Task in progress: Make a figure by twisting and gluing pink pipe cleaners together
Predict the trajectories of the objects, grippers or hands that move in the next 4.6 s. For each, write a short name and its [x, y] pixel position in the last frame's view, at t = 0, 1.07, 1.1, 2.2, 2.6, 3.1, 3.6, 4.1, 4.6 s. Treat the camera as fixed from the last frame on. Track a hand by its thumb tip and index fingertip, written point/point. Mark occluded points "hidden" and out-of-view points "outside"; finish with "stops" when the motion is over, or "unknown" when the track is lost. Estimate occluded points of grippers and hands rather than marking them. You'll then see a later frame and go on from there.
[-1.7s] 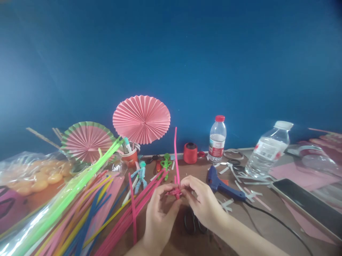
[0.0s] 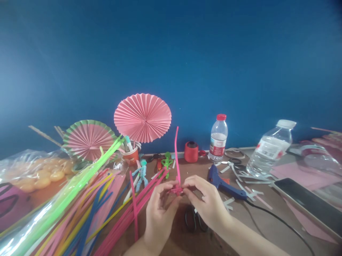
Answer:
pink pipe cleaner figure: [178, 188] [179, 190] [179, 190] [179, 193] [181, 194] [181, 194] [181, 194] [179, 191] [181, 197]
left hand: [176, 197]/[172, 188] [178, 199]/[174, 191] [178, 199]/[173, 191] [178, 202]/[173, 194] [179, 203]/[177, 195] [179, 202]/[178, 197] [178, 202]/[177, 196] [177, 198]/[175, 192] [184, 201]/[177, 190]
right hand: [186, 189]/[184, 191] [186, 192]/[183, 197] [186, 192]/[183, 197] [186, 195]/[183, 197] [189, 193]/[186, 200] [190, 193]/[187, 201] [189, 193]/[186, 201] [191, 191]/[186, 185] [188, 195]/[185, 193]

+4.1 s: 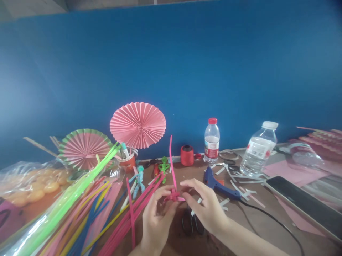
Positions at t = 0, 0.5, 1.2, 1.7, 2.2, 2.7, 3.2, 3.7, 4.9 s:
pink pipe cleaner figure: [174, 195] [176, 199] [181, 205] [181, 203] [181, 202] [181, 201] [179, 199] stops
left hand: [173, 202]/[171, 196] [178, 204]/[171, 193] [184, 217]/[175, 204] [183, 215]/[175, 210] [183, 215]/[181, 211] [182, 214]/[183, 210] [179, 212]/[181, 209] [179, 211]/[184, 207] [177, 212]/[180, 212]
right hand: [186, 194]/[181, 189] [183, 198]/[179, 196] [188, 200]/[187, 205] [194, 208]/[188, 212] [191, 207]/[185, 210] [192, 205]/[190, 211] [191, 203]/[186, 209] [192, 205]/[189, 209] [191, 206]/[188, 208]

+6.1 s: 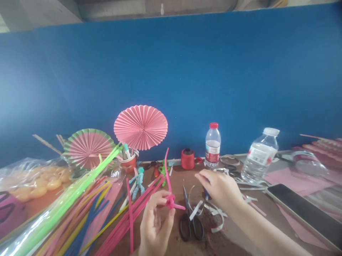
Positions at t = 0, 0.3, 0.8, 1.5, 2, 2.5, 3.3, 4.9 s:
pink pipe cleaner figure: [170, 201] [170, 201] [172, 202] [174, 211] [168, 203] [168, 203] [167, 203] [176, 214]
blue hot glue gun: [207, 193] [207, 193] [207, 193] [207, 193] [207, 193] [207, 193] [212, 186] hidden
left hand: [169, 209]/[167, 204] [170, 211]/[168, 206] [173, 209]/[174, 203] [189, 201]/[196, 206] [144, 171]/[144, 177] [146, 154]/[144, 149] [173, 212]/[173, 192] [178, 231]/[180, 212]
right hand: [202, 175]/[199, 177] [222, 161]/[220, 162] [234, 167]/[206, 167] [239, 195]/[196, 193] [228, 182]/[219, 181] [223, 181]/[221, 184] [219, 194]/[215, 187] unknown

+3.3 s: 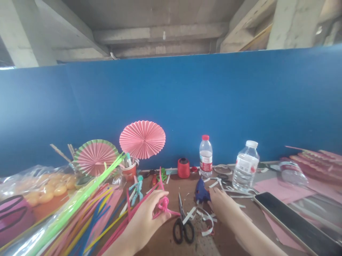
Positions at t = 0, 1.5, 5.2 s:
pink pipe cleaner figure: [163, 204] [170, 215] [171, 218]
left hand: [168, 213]/[169, 196] [171, 231]/[174, 213] [172, 232]/[175, 215]

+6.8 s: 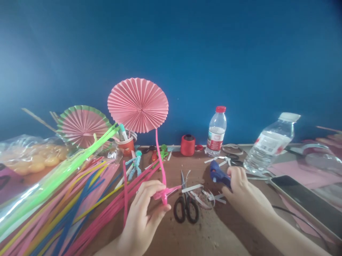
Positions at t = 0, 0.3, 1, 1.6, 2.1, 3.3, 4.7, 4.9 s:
pink pipe cleaner figure: [164, 193] [165, 193] [165, 194] [165, 193] [168, 201] [173, 204] [173, 211] [173, 211]
blue hot glue gun: [221, 177] [227, 184] stops
left hand: [165, 204]/[165, 190] [167, 206]/[168, 195] [164, 202]/[168, 194] [166, 203]/[167, 193] [168, 209]/[169, 198] [170, 217]/[170, 201] [172, 222]/[172, 207] [172, 222]/[173, 205]
right hand: [229, 183]/[228, 177] [218, 195]/[206, 182] [192, 188]/[193, 198] [198, 191]/[192, 194] [180, 214]/[175, 216] [181, 202]/[177, 207] [180, 207]/[181, 217] [180, 208]/[181, 217]

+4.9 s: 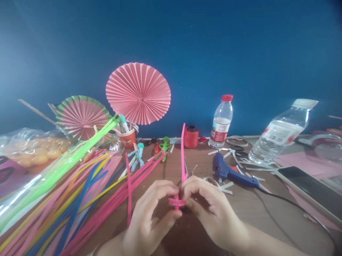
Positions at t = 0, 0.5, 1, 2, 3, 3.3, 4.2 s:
pink pipe cleaner figure: [177, 201] [177, 200] [177, 199] [178, 199] [165, 182] [153, 176] [175, 194]
left hand: [177, 211]/[177, 195] [176, 210]/[176, 195] [178, 209]/[178, 194] [179, 211]/[177, 196] [161, 185]/[160, 171] [142, 165]/[148, 157] [185, 212]/[177, 178]
right hand: [184, 198]/[186, 207] [187, 200]/[185, 205] [188, 199]/[188, 207] [188, 199]/[188, 207] [197, 196]/[194, 180] [204, 183]/[199, 161] [186, 198]/[185, 211]

